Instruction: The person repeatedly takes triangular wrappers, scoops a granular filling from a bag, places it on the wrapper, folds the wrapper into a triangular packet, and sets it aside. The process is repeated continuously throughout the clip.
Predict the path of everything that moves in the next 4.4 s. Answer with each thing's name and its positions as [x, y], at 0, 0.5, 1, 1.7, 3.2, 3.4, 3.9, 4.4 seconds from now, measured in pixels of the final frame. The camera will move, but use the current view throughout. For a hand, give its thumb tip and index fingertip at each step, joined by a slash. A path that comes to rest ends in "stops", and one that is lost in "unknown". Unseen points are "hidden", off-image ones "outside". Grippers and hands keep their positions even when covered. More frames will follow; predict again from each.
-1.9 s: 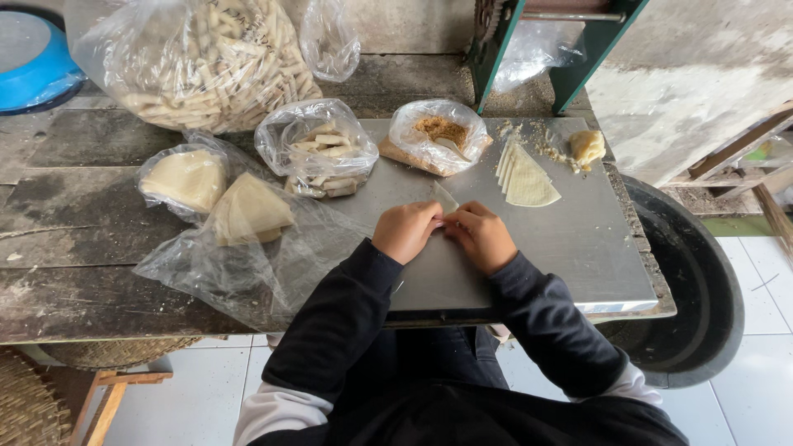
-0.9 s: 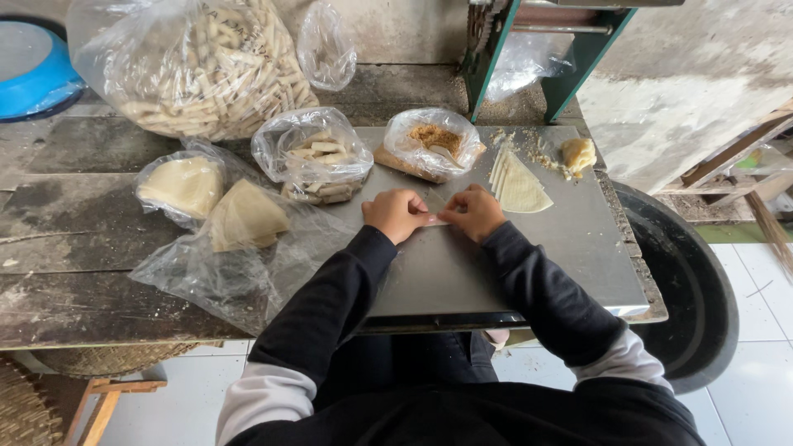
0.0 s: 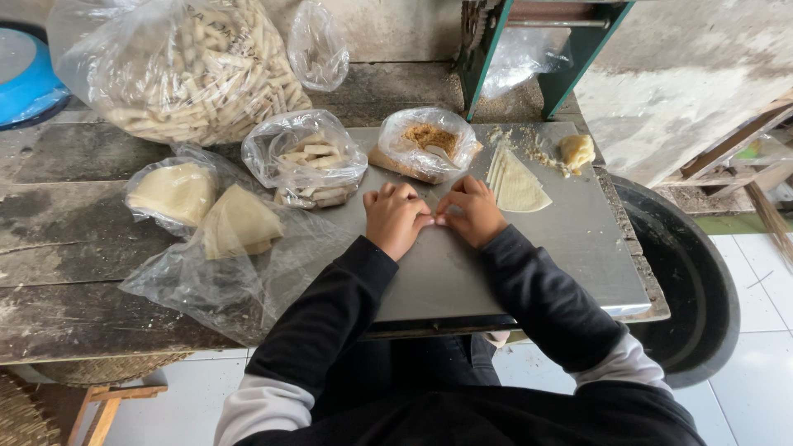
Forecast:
triangular pastry wrapper: [435, 216] [434, 215] [430, 206] [431, 189] hidden hidden hidden hidden
triangular pastry wrapper: [523, 188] [523, 188] [523, 188] [523, 188] [517, 153] [493, 169] [452, 216] [466, 219]
left hand: [434, 221]/[425, 216] [430, 223]/[426, 217] [416, 215]/[424, 205] [422, 194]/[419, 192] [493, 208]/[497, 199] [456, 198]/[459, 194] [445, 217]/[435, 210] [451, 229]/[437, 222]
right hand: [439, 221]/[442, 213] [447, 217]/[437, 212] [452, 214]/[430, 191] [473, 193]/[451, 185] [540, 144]/[538, 142] [507, 160]/[505, 158] [455, 230]/[457, 222] [457, 155]/[454, 143]

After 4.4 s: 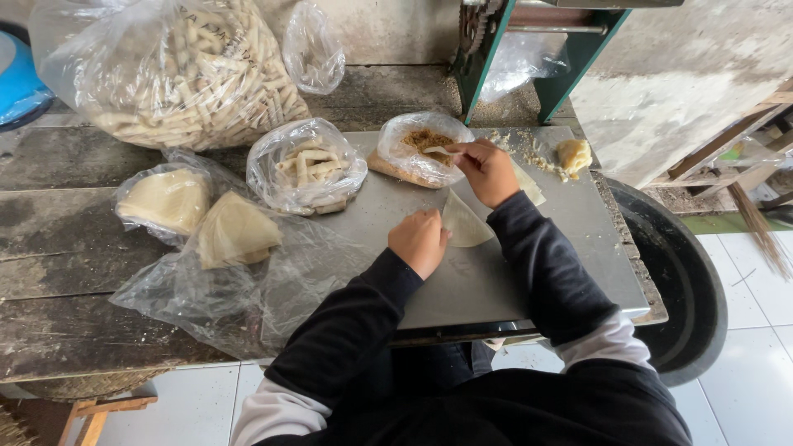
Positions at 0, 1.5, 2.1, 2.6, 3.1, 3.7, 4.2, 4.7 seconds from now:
small pale spoon: [442, 151] hidden [455, 142] [453, 141] [460, 141] [473, 215] [469, 226] [483, 234]
left hand: [449, 233]/[435, 226] [445, 232]/[435, 216] [440, 229]/[432, 213] [438, 229]/[431, 213] stops
right hand: [455, 159]/[451, 147] [451, 143]/[453, 141] [471, 130]/[462, 134] [462, 132]/[457, 136] [487, 126]/[472, 134] [500, 204]/[486, 209] [484, 234]/[476, 225] [500, 251]/[493, 237]

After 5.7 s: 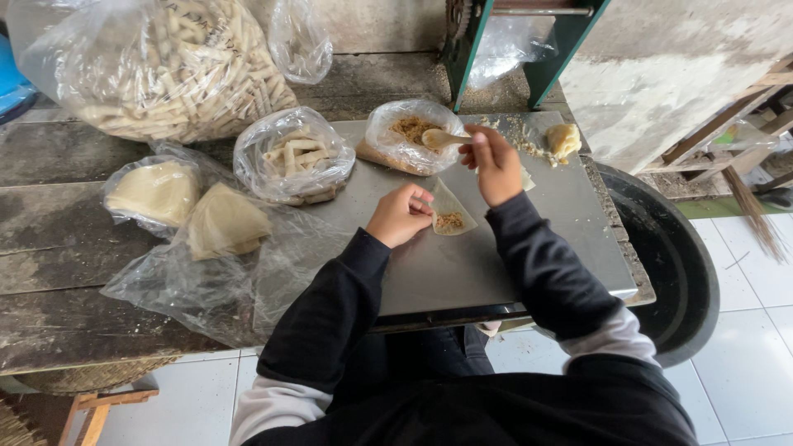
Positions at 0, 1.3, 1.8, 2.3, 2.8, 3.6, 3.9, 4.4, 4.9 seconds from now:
triangular pastry wrapper: [450, 213] [445, 206] [446, 207] [441, 209] [443, 204] [439, 198] [440, 200] [438, 199] [433, 203]
left hand: [429, 217]/[427, 201] [443, 232]/[436, 223] [445, 218]/[436, 217] [440, 211]/[434, 208] [440, 209]/[432, 211] [435, 199]/[427, 202] [437, 208]/[431, 203] [435, 202]/[432, 196] [430, 208]/[425, 206]
right hand: [479, 137]/[476, 126] [455, 225]/[451, 212] [450, 232]/[447, 219] [447, 215]/[455, 208] [450, 211]/[456, 208] [446, 202]/[453, 200] [447, 208]/[450, 203] [448, 201]/[448, 195] [452, 217]/[442, 201]

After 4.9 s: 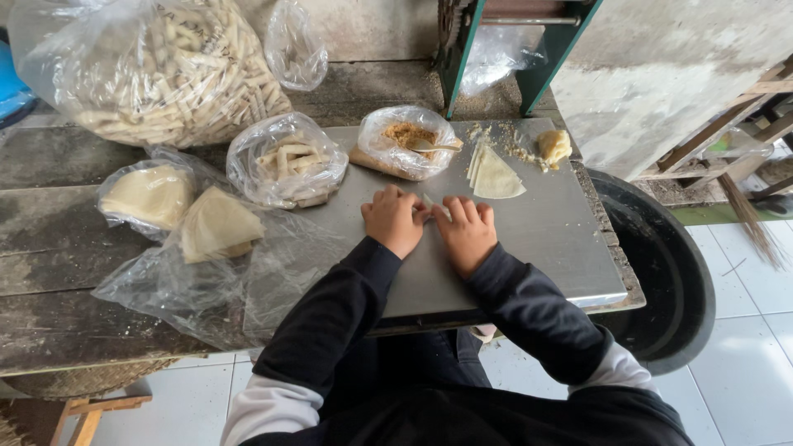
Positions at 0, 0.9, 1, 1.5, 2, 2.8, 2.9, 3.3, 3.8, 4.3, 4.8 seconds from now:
small pale spoon: [431, 149] [431, 149] [431, 149] [431, 149] [431, 149] [436, 150] [438, 145] [432, 133] [431, 137] [445, 155] [447, 218]
triangular pastry wrapper: [428, 208] [428, 186] [430, 180] hidden hidden hidden hidden hidden hidden hidden hidden
triangular pastry wrapper: [497, 176] [497, 176] [496, 174] [490, 168] [512, 153] [453, 205] [452, 205] [446, 209] [428, 220] stops
left hand: [425, 214]/[419, 211] [425, 194]/[420, 185] [425, 183]/[419, 179] [323, 144]/[289, 123] [484, 206]/[479, 190] [440, 216]/[422, 190] [442, 218]/[421, 200] [438, 212]/[429, 209] [408, 223]/[400, 214] [406, 228]/[401, 218] [411, 229]/[405, 219]
right hand: [446, 222]/[436, 206] [461, 189]/[445, 171] [471, 185]/[471, 169] [489, 185]/[492, 180] [525, 143]/[527, 141] [446, 155]/[464, 143] [439, 142]/[451, 136] [430, 128]/[428, 123] [454, 121]/[438, 127] [482, 142]/[465, 148] [466, 218]/[459, 214]

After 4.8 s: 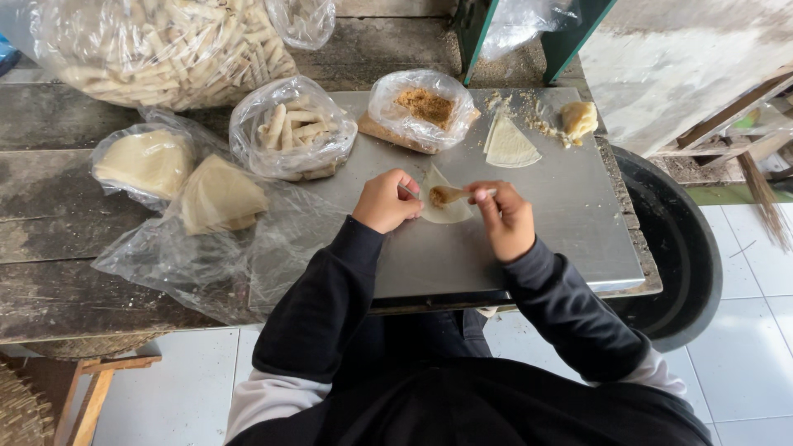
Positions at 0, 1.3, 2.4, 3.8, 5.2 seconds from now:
small pale spoon: [458, 195] [435, 119] stops
triangular pastry wrapper: [444, 202] [446, 201] [439, 193] [440, 198] [435, 184]
left hand: [419, 203]/[414, 192] [433, 203]/[427, 192] [433, 204]/[430, 198] [438, 212]/[431, 205] [433, 188]/[423, 189]
right hand: [478, 195]/[470, 191] [480, 174]/[483, 162] [445, 213]/[442, 203] [443, 202]/[450, 193] [440, 191]/[447, 183]

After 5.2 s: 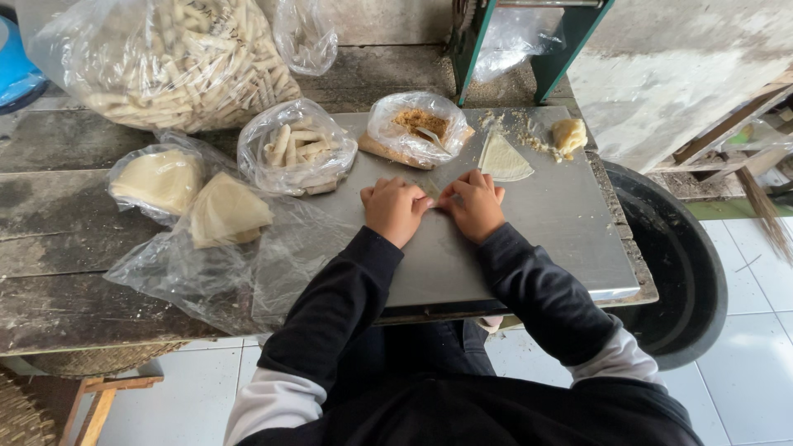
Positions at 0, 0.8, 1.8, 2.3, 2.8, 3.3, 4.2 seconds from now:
triangular pastry wrapper: [434, 199] [430, 202] [431, 183] hidden hidden hidden hidden
triangular pastry wrapper: [506, 160] [506, 160] [506, 160] [500, 151] [480, 155] [449, 198] [440, 199]
left hand: [432, 204]/[423, 205] [427, 201]/[423, 198] [427, 186]/[421, 188] [290, 129]/[266, 142] [426, 182]/[426, 179] [434, 205]/[430, 195] [425, 203]/[421, 192]
right hand: [440, 207]/[446, 199] [445, 208]/[438, 201] [474, 177]/[468, 163] [490, 177]/[494, 167] [472, 174]/[469, 170] [440, 159]/[448, 139] [451, 119]/[451, 118]

